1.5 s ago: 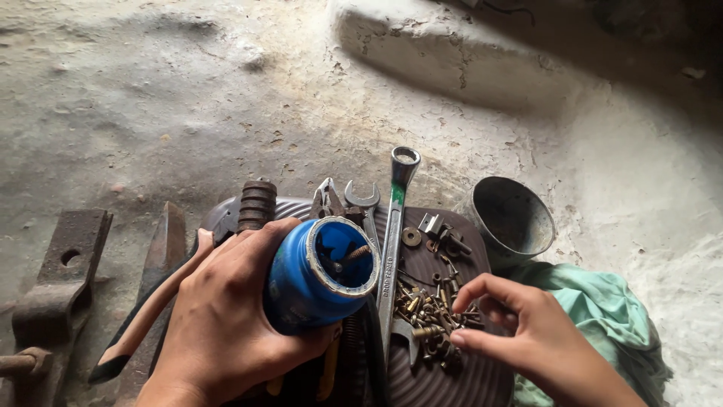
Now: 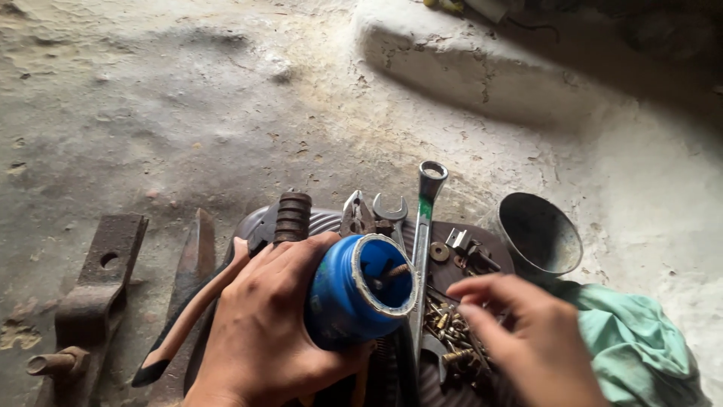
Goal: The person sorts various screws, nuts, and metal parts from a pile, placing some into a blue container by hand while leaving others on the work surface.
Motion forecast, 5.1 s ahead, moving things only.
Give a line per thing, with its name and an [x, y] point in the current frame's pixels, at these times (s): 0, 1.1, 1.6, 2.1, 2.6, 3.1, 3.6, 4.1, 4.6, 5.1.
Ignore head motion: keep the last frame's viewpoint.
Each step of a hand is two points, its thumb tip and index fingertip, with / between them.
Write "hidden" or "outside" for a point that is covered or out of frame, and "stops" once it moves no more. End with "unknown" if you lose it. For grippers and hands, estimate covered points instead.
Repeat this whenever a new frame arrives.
right hand: [461, 308]/[456, 294] [439, 324]/[451, 324] [445, 286]/[442, 280] [462, 271]/[452, 260] [442, 286]/[442, 266] [415, 287]/[416, 269] [428, 283]/[433, 266] [446, 270]/[449, 262] [491, 304]/[482, 290] [455, 296]/[465, 283]

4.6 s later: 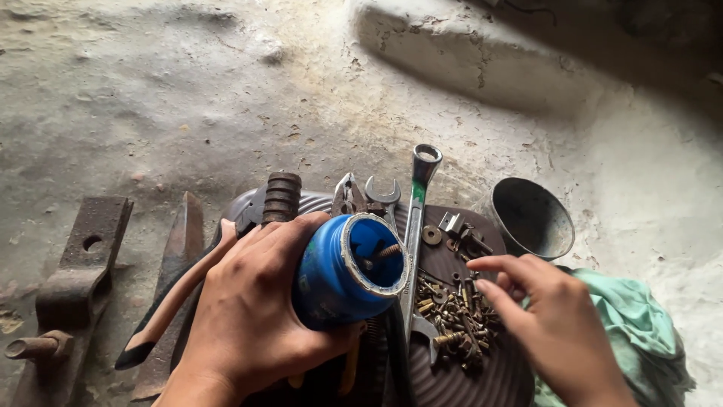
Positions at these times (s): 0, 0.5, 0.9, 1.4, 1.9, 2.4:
small dark metal nut: [456, 276] [453, 273] [458, 243] hidden hidden hidden
right hand: [484, 289]/[476, 275] [449, 281]/[459, 268] [462, 253]/[462, 247] [500, 258]/[492, 245] [450, 276]/[457, 265] [492, 267]/[497, 263]

